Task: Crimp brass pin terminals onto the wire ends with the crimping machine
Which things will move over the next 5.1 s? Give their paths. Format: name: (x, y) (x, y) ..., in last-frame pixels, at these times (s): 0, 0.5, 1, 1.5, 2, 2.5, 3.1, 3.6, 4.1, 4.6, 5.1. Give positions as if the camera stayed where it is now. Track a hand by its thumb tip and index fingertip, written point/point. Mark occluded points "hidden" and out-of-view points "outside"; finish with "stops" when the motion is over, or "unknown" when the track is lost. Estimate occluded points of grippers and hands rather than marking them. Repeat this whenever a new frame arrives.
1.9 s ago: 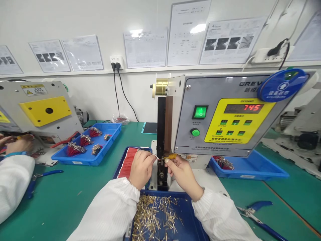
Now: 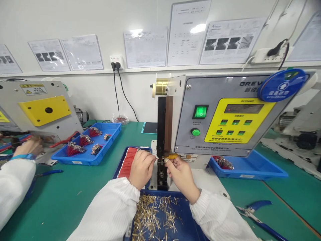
short thin wire: (157, 158) (168, 167) (178, 175) (179, 175) (179, 175) hidden hidden hidden hidden hidden hidden
left hand: (153, 159)/(156, 160) (152, 158)/(154, 157) (153, 158)/(153, 158) (152, 158)/(153, 158) (154, 158)/(154, 159) (154, 159)/(154, 160) (154, 159)/(155, 160) (154, 159)/(155, 160) (154, 159)/(156, 159) (142, 163)/(144, 167) (142, 163)/(144, 166)
right hand: (165, 157)/(168, 164) (174, 159)/(175, 164) (189, 172)/(189, 175) (169, 217)/(175, 210) (174, 231)/(178, 218) (172, 212)/(175, 214) (169, 210)/(170, 210) (170, 198)/(171, 201) (173, 192)/(168, 195) (173, 191)/(169, 197) (170, 195)/(171, 198)

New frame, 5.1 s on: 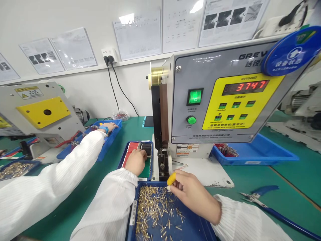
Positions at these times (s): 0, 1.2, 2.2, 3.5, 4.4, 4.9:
brass pin terminal: (168, 186) (169, 187) (164, 162) (163, 151) stops
short thin wire: hidden hidden (150, 150) (157, 151) stops
left hand: (143, 157)/(145, 159) (144, 151)/(146, 154) (148, 150)/(151, 151) (152, 151)/(157, 151) stops
right hand: (171, 185)/(172, 188) (167, 186)/(177, 193) (164, 164)/(164, 160) (164, 149)/(167, 154) stops

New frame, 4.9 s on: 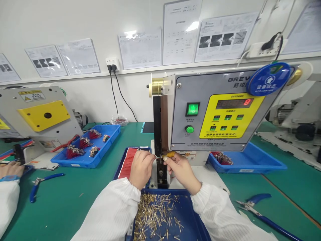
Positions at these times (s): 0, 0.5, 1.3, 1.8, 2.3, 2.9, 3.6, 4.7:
short thin wire: (157, 157) (157, 157) (157, 157) (157, 157) (180, 166) (178, 170) (178, 171) hidden
left hand: (153, 158)/(156, 158) (153, 158)/(156, 157) (153, 159)/(156, 158) (154, 159)/(156, 158) (149, 158)/(152, 156) (146, 168)/(149, 170) (151, 157)/(152, 158) (153, 158)/(152, 164)
right hand: (165, 157)/(167, 160) (164, 157)/(167, 161) (164, 158)/(167, 164) (164, 157)/(166, 164) (189, 163)/(190, 167) (187, 169)/(189, 173) (197, 175)/(200, 176) (156, 210)/(159, 206)

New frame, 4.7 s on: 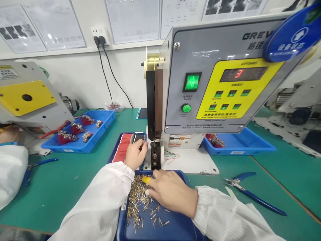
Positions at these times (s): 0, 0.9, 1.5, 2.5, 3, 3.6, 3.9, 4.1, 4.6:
left hand: (146, 143)/(146, 148) (147, 143)/(146, 148) (147, 143)/(146, 149) (131, 136)/(133, 135) (121, 142)/(124, 144) (122, 142)/(125, 143) (122, 140)/(124, 141) (132, 143)/(135, 144) (136, 148)/(137, 151)
right hand: (148, 189)/(151, 185) (164, 180)/(167, 184) (163, 191)/(165, 188) (162, 187)/(165, 191) (159, 185)/(162, 190) (164, 184)/(161, 189) (163, 183)/(160, 188) (162, 182)/(158, 187) (163, 182)/(162, 188)

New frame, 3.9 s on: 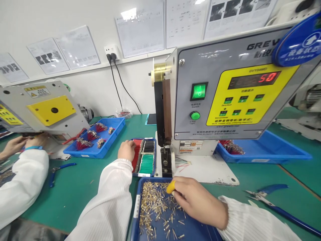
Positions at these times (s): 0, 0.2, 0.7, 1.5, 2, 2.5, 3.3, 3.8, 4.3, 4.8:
brass pin terminal: (170, 193) (169, 192) (171, 192) (170, 191) (169, 188) (168, 159) (166, 148) stops
left hand: (133, 145)/(135, 147) (143, 148)/(145, 149) (146, 154)/(148, 157) (147, 148)/(149, 150) (147, 147)/(149, 149) (154, 148)/(156, 149) (155, 148)/(158, 148) stops
right hand: (175, 191)/(173, 197) (175, 190)/(170, 195) (175, 190)/(174, 196) (175, 188)/(171, 194) (174, 189)/(170, 190) (169, 162)/(170, 160) (168, 147)/(170, 152) stops

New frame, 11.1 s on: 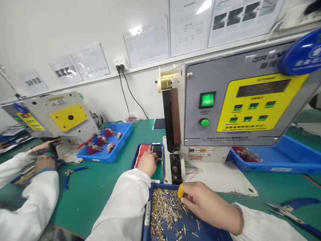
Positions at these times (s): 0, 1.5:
left hand: (155, 159)/(157, 161) (157, 154)/(160, 155)
right hand: (186, 196)/(187, 202) (175, 156)/(178, 160)

